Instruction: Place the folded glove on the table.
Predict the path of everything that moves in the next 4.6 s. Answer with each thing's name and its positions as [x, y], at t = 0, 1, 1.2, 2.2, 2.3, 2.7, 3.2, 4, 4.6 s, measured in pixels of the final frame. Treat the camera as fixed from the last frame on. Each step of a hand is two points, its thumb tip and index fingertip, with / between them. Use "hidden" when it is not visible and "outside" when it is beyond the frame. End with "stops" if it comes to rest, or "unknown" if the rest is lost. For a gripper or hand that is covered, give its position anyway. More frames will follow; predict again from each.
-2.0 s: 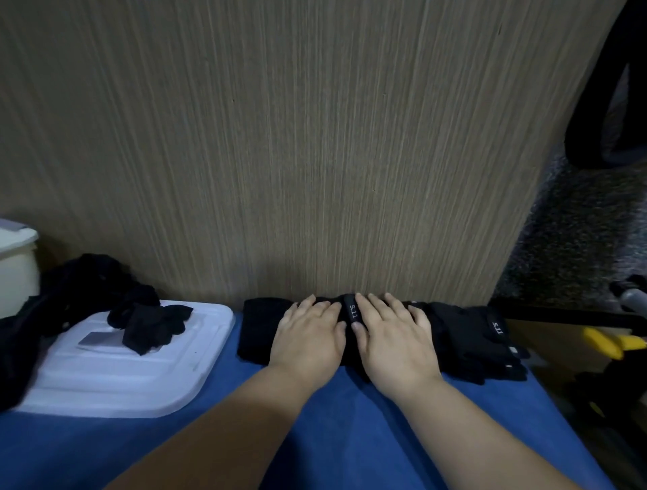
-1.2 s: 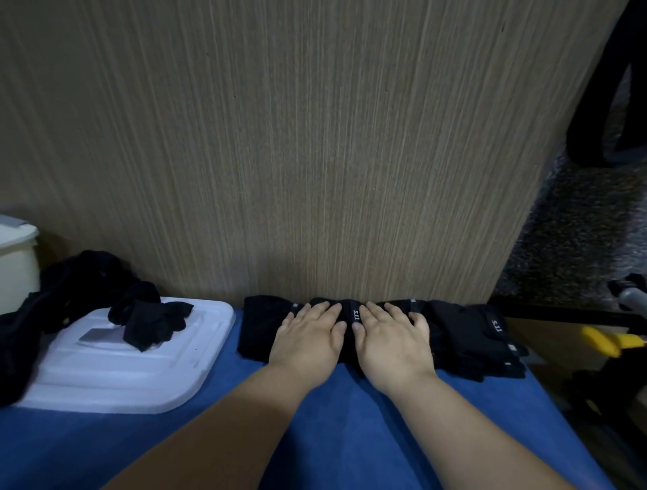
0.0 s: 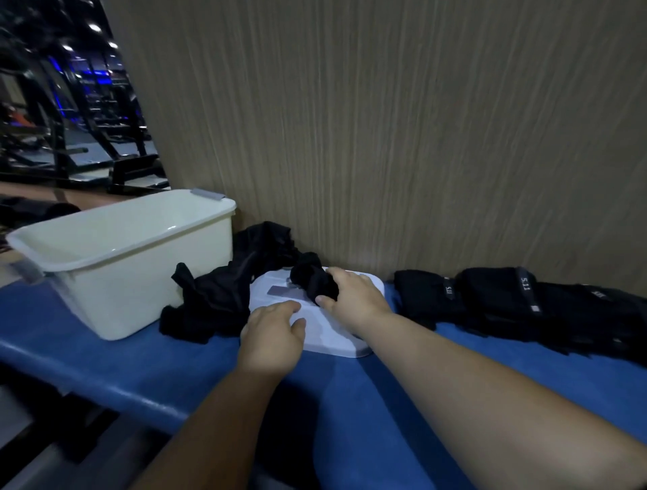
black fingerless glove: [315, 281] [546, 422] [556, 446] [587, 479] [592, 486] outside [574, 455] [565, 425] [574, 447]
left hand: [299, 312]/[294, 296] [506, 376]/[517, 382] [522, 397]/[527, 403] [553, 404]/[561, 430] [549, 401]/[549, 428] [575, 411]/[570, 429] [568, 429]/[562, 416] [523, 372]/[523, 362] [538, 375]/[527, 386]
right hand: [320, 293]/[326, 270] [552, 397]/[579, 380] [563, 424]/[583, 391] [574, 397]/[572, 409] [588, 409]/[588, 425] [593, 431]/[591, 443] [597, 402]/[629, 392] [616, 382]/[603, 400] [609, 415]/[605, 419]

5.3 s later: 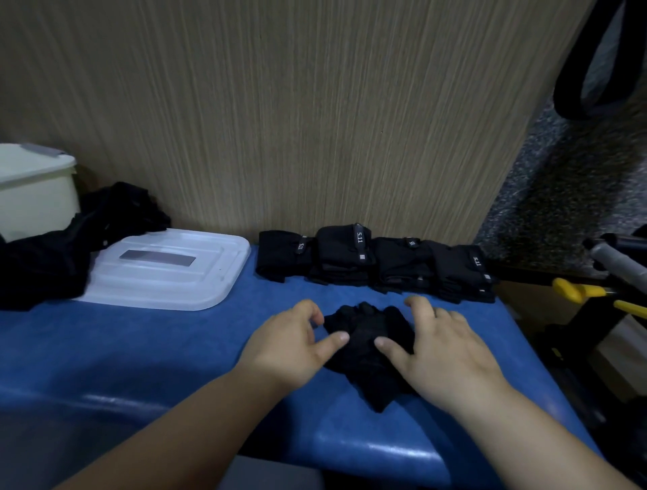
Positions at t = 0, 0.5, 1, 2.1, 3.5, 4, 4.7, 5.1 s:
black fingerless glove: [369, 349] [364, 356] [387, 352] [404, 370] [462, 371] [466, 370] [485, 359] [485, 359]
left hand: [345, 329]/[322, 321] [356, 315]/[342, 299] [379, 356]/[392, 338] [387, 368]/[394, 331] [465, 372]/[460, 328] [458, 362]/[450, 313] [164, 280]/[155, 271] [35, 287]/outside
right hand: [380, 332]/[402, 299] [360, 361]/[357, 322] [395, 364]/[389, 323] [411, 369]/[413, 318] [470, 360]/[477, 325] [476, 346]/[482, 313] [239, 309]/[232, 307] [112, 288]/[111, 278]

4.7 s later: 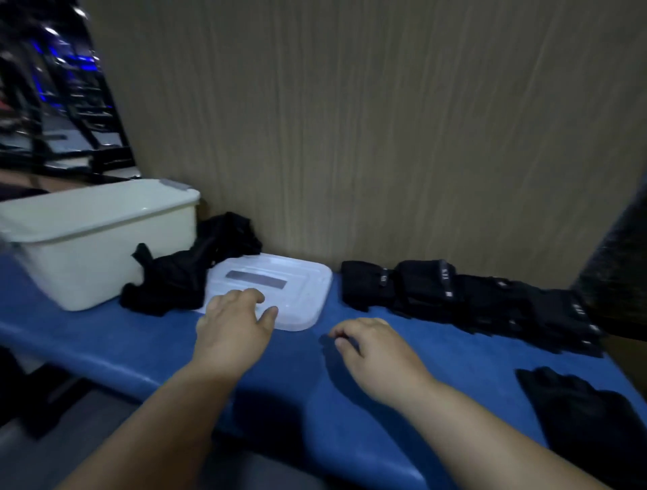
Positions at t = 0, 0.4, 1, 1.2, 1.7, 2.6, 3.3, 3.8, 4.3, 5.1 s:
black fingerless glove: [177, 273] [177, 273] [203, 274] [209, 280] [233, 282] [419, 363] [471, 389] [449, 395] [471, 399] [486, 408]
left hand: [272, 301]/[261, 292] [172, 298]/[140, 289] [183, 293]/[171, 273] [186, 295]/[176, 273] [191, 286]/[187, 272] [414, 356]/[418, 321] [456, 359]/[450, 353] [428, 382]/[425, 349] [456, 390]/[472, 384] [482, 406]/[502, 393]
right hand: [337, 334]/[327, 332] [229, 305]/[225, 295] [194, 272]/[221, 268] [209, 279]/[211, 285] [253, 255]/[249, 262] [438, 317]/[453, 320] [496, 355]/[505, 305] [458, 402]/[445, 357] [496, 397]/[491, 350] [591, 396]/[599, 390]

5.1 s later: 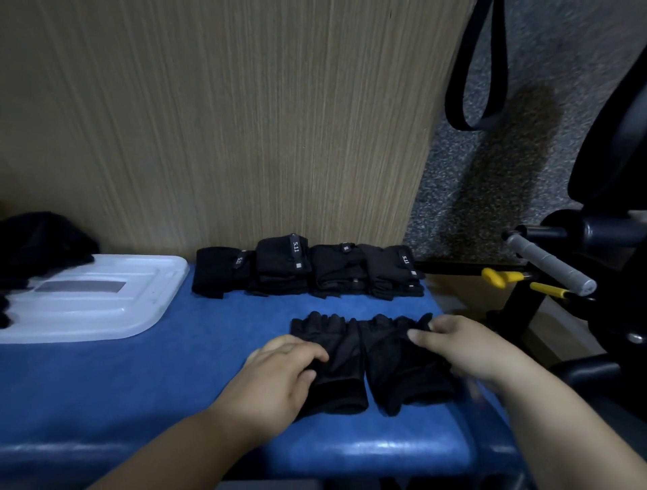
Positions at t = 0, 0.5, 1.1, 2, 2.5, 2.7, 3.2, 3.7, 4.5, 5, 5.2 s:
black fingerless glove: [406, 362] [343, 364] [340, 364] [327, 365] [328, 364] [329, 360] [324, 335] [320, 341] [314, 352] [289, 324] [267, 302]
black fingerless glove: [332, 364] [307, 372] [317, 378] [325, 372] [324, 372] [327, 368] [326, 340] [323, 346] [317, 357] [294, 329] [273, 308]
left hand: [315, 364]/[333, 347] [311, 363]/[323, 348] [318, 334]/[301, 355] [314, 362]/[329, 331] [283, 384]/[321, 346] [299, 379]/[323, 354] [301, 336]/[302, 346] [302, 329]/[302, 292] [296, 344]/[260, 360] [275, 316]/[253, 285] [246, 290]/[223, 263]
right hand: [401, 331]/[415, 324] [361, 320]/[356, 320] [354, 341]/[364, 322] [336, 358]/[323, 329] [374, 380]/[341, 358] [369, 393]/[337, 353] [336, 355]/[353, 358] [345, 329]/[342, 278] [326, 347]/[331, 304] [276, 347]/[294, 309] [267, 297]/[279, 284]

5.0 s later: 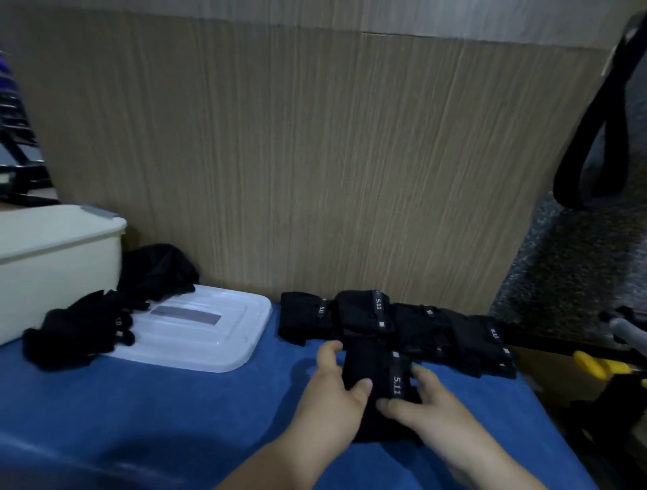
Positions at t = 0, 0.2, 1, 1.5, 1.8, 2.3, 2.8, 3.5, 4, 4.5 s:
black fingerless glove: [379, 389] [359, 362] [310, 307] [313, 314] [311, 319] [294, 304] [305, 301] stops
black fingerless glove: [379, 394] [359, 366] [310, 314] [312, 319] [311, 324] [294, 309] [305, 306] stops
black fingerless glove: [93, 321] [93, 321] [93, 321] [93, 321] [93, 321] [93, 321] [93, 321] [115, 318] [207, 310] [335, 381]
black fingerless glove: [56, 346] [56, 346] [56, 346] [56, 346] [56, 346] [56, 346] [66, 347] [107, 348] [116, 334] [137, 333]
left hand: [367, 378]/[345, 341] [342, 347]/[321, 316] [298, 291]/[291, 272] [309, 296]/[312, 285] [305, 304]/[306, 290] [263, 301]/[259, 281] [71, 357]/[28, 351] [76, 333]/[68, 316] [160, 320]/[156, 289] [323, 351]/[313, 343]
right hand: [372, 415]/[385, 374] [362, 357]/[371, 344] [309, 288]/[323, 271] [320, 300]/[319, 282] [319, 302]/[317, 284] [301, 303]/[304, 304] [140, 324]/[138, 324] [116, 305]/[125, 316] [216, 302]/[209, 301] [347, 367]/[340, 359]

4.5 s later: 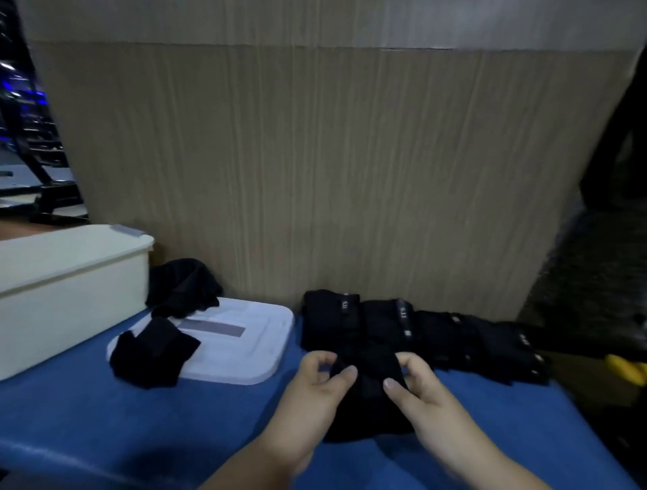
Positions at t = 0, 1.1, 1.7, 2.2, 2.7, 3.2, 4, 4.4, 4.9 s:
black fingerless glove: [368, 394] [463, 429] [473, 463] [458, 465] [496, 464] [481, 466] [510, 426] stops
black fingerless glove: [152, 354] [152, 354] [152, 354] [152, 354] [152, 354] [152, 354] [152, 354] [152, 354] [176, 351]
left hand: [357, 365]/[345, 356] [444, 392]/[427, 339] [486, 449]/[474, 403] [470, 460]/[469, 414] [507, 471]/[486, 413] [515, 478]/[486, 413] [358, 409]/[341, 367] [192, 370]/[184, 367] [138, 353]/[99, 338]
right hand: [382, 380]/[374, 372] [511, 406]/[499, 372] [507, 423]/[495, 426] [479, 426]/[492, 419] [531, 421]/[545, 423] [509, 453]/[501, 403] [403, 397]/[393, 368] [233, 361]/[228, 351] [166, 359]/[175, 327]

